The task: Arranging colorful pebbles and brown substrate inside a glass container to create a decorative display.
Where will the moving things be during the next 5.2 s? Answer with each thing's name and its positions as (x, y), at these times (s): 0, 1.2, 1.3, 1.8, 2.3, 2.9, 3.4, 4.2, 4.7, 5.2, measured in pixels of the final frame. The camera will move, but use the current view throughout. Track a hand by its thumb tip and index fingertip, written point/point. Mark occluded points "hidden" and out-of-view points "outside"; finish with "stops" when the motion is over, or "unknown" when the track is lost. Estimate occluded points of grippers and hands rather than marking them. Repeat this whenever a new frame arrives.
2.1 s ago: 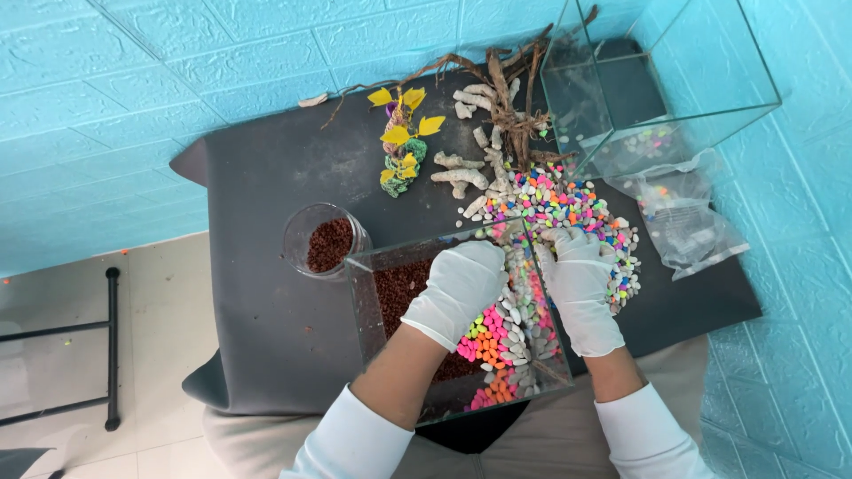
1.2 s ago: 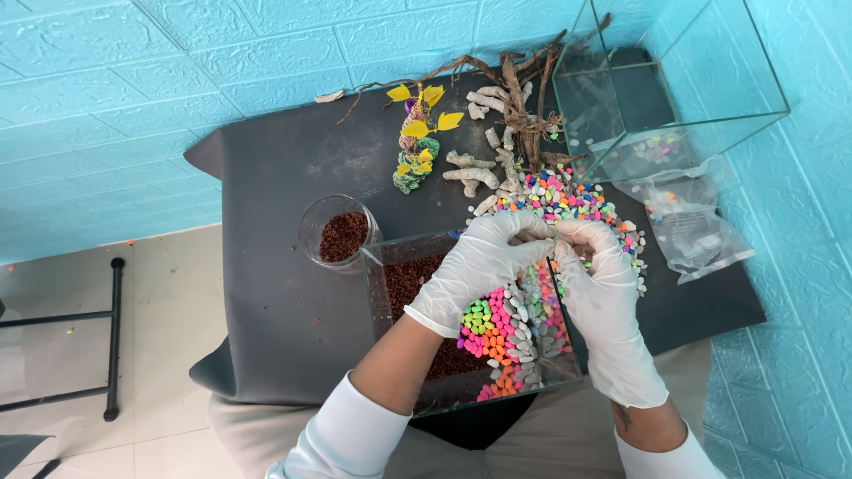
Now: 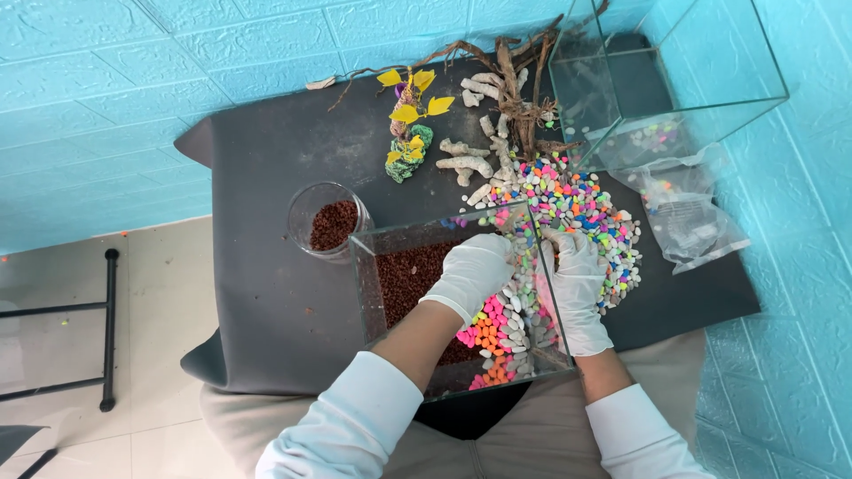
left hand: (511, 268)/(507, 256) (498, 249)/(496, 253) (498, 246)/(496, 248) (521, 247)/(503, 245) (545, 240)/(548, 228) (508, 261)/(498, 253) (502, 266)/(492, 260) (513, 256)/(496, 253) (546, 240)/(542, 261) (528, 271)/(525, 261)
right hand: (548, 242)/(541, 233) (564, 225)/(570, 210) (566, 217)/(571, 200) (565, 217)/(570, 212) (553, 238)/(560, 238) (556, 243)/(561, 235) (563, 239)/(562, 228) (545, 230)/(549, 228) (556, 255)/(554, 245) (566, 255)/(570, 240)

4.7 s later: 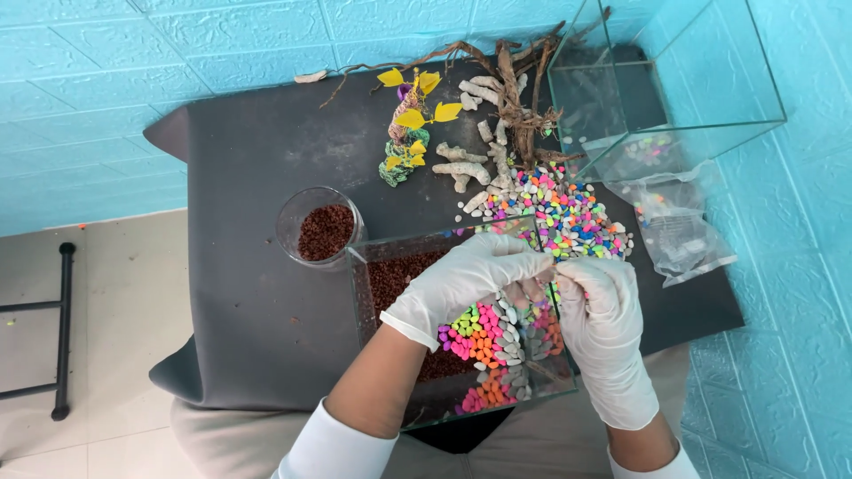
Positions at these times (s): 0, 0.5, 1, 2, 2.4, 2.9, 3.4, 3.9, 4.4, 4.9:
small white pebble: hidden hidden hidden hidden hidden hidden (553, 238) (538, 250) hidden hidden
left hand: (552, 258)/(546, 278) (530, 286)/(524, 274) (506, 340)/(497, 336) (507, 326)/(501, 318) (501, 277)/(482, 263) (510, 263)/(489, 258) (541, 249)/(542, 231) (530, 262)/(528, 247) (506, 304)/(502, 293) (515, 324)/(506, 315)
right hand: (561, 273)/(559, 263) (570, 273)/(575, 257) (541, 255)/(545, 240) (544, 245)/(543, 227) (535, 234)/(541, 224) (538, 230)/(550, 237) (553, 253)/(565, 247) (553, 258)/(554, 249) (542, 261)/(547, 245) (552, 254)/(550, 241)

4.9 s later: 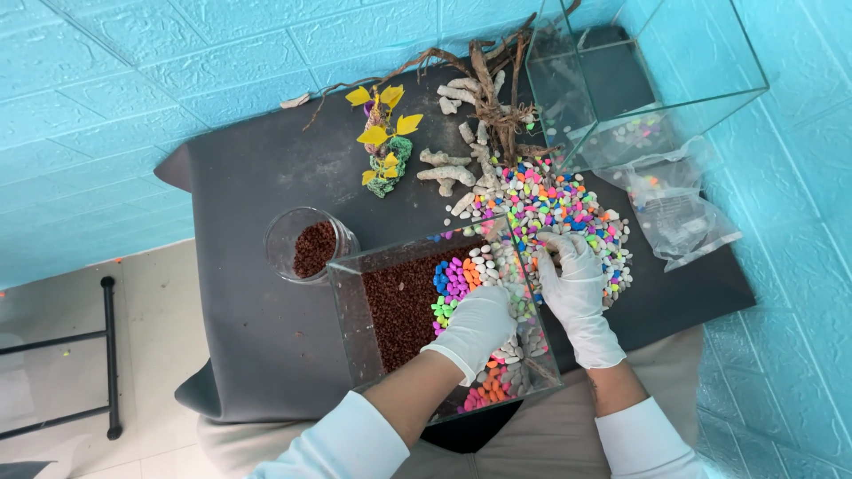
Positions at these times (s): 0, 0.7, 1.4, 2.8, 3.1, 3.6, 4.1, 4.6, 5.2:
small white pebble: hidden hidden hidden hidden hidden hidden hidden (574, 240) (523, 236)
left hand: (513, 322)/(505, 314) (507, 315)/(494, 307) (507, 316)/(478, 308) (501, 249)/(494, 244) (500, 251)/(493, 246) (501, 253)/(494, 246) (503, 250)/(494, 244) (502, 248)/(494, 243) (511, 248)/(512, 236)
right hand: (543, 250)/(539, 236) (541, 248)/(536, 237) (604, 242)/(606, 215) (576, 235)/(577, 225) (581, 234)/(578, 234) (566, 257)/(564, 242) (563, 253)/(570, 251) (569, 249)/(571, 247) (538, 235)/(532, 234)

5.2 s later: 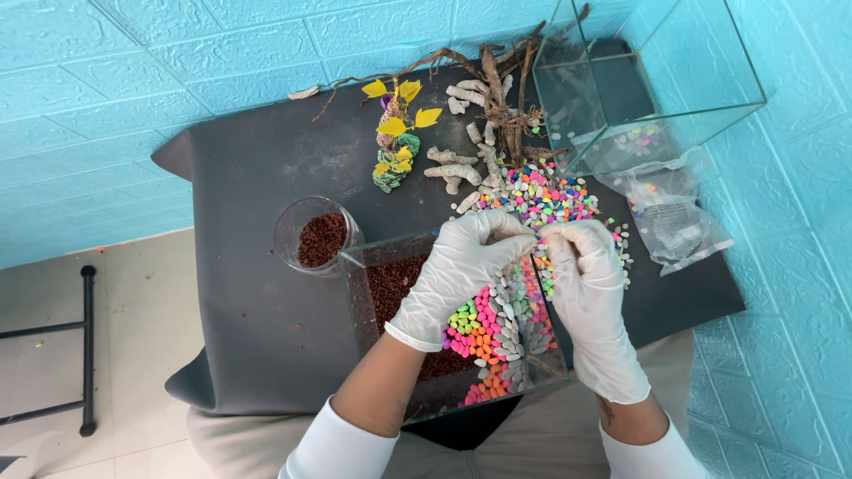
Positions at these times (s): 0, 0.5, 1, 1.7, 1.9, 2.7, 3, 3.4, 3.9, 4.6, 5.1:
left hand: (526, 247)/(527, 235) (490, 250)/(484, 245) (475, 253)/(477, 255) (486, 239)/(483, 234) (512, 252)/(500, 248) (521, 244)/(506, 244) (537, 253)/(538, 233) (521, 261)/(523, 254) (475, 243)/(477, 246) (474, 249)/(477, 253) (503, 250)/(493, 240)
right hand: (553, 235)/(547, 234) (564, 242)/(569, 227) (559, 239)/(568, 222) (566, 256)/(565, 246) (558, 266)/(562, 258) (560, 247)/(563, 244) (556, 243)/(555, 242) (578, 240)/(568, 224) (565, 242)/(574, 225) (629, 238)/(626, 225) (616, 235)/(618, 226)

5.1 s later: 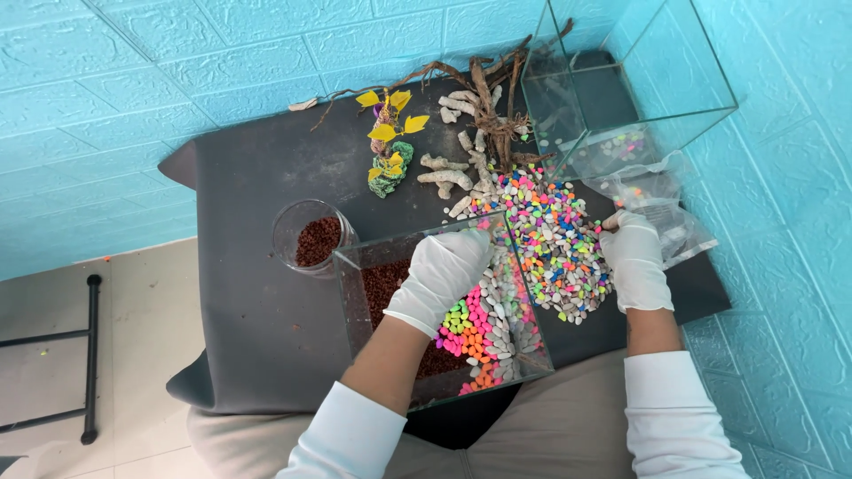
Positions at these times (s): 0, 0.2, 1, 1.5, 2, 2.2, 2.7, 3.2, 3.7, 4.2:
small white pebble: hidden (599, 232) (513, 240) hidden hidden hidden hidden hidden hidden hidden
left hand: (489, 250)/(480, 242) (496, 258)/(476, 255) (507, 252)/(510, 239) (492, 266)/(487, 255) (482, 234)/(478, 240) (472, 241)/(460, 250) (452, 259)/(458, 256) (455, 260)/(463, 254) (461, 251)/(463, 253) (466, 253)/(469, 249)
right hand: (603, 239)/(605, 230) (601, 242)/(600, 236) (511, 247)/(520, 230) (557, 241)/(572, 218) (577, 242)/(592, 222) (598, 240)/(613, 221) (609, 241)/(623, 225) (613, 246)/(613, 230) (589, 238)/(589, 231) (602, 254)/(599, 242)

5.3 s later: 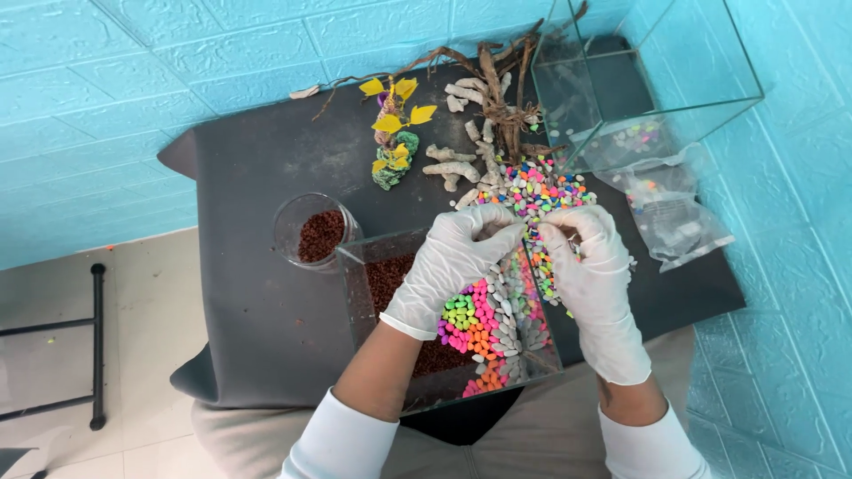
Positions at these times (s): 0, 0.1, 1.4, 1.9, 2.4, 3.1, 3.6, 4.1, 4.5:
left hand: (516, 236)/(515, 224) (520, 238)/(519, 229) (480, 236)/(473, 252) (459, 253)/(464, 241) (468, 257)/(461, 258) (472, 251)/(462, 249) (485, 248)/(466, 248) (487, 262)/(469, 242) (465, 250)/(467, 246)
right hand: (545, 227)/(549, 225) (534, 228)/(540, 224) (586, 235)/(585, 219) (588, 236)/(588, 219) (588, 236)/(589, 219) (589, 233)/(592, 216) (653, 238)/(649, 226) (612, 260)/(613, 244) (640, 258)/(640, 239)

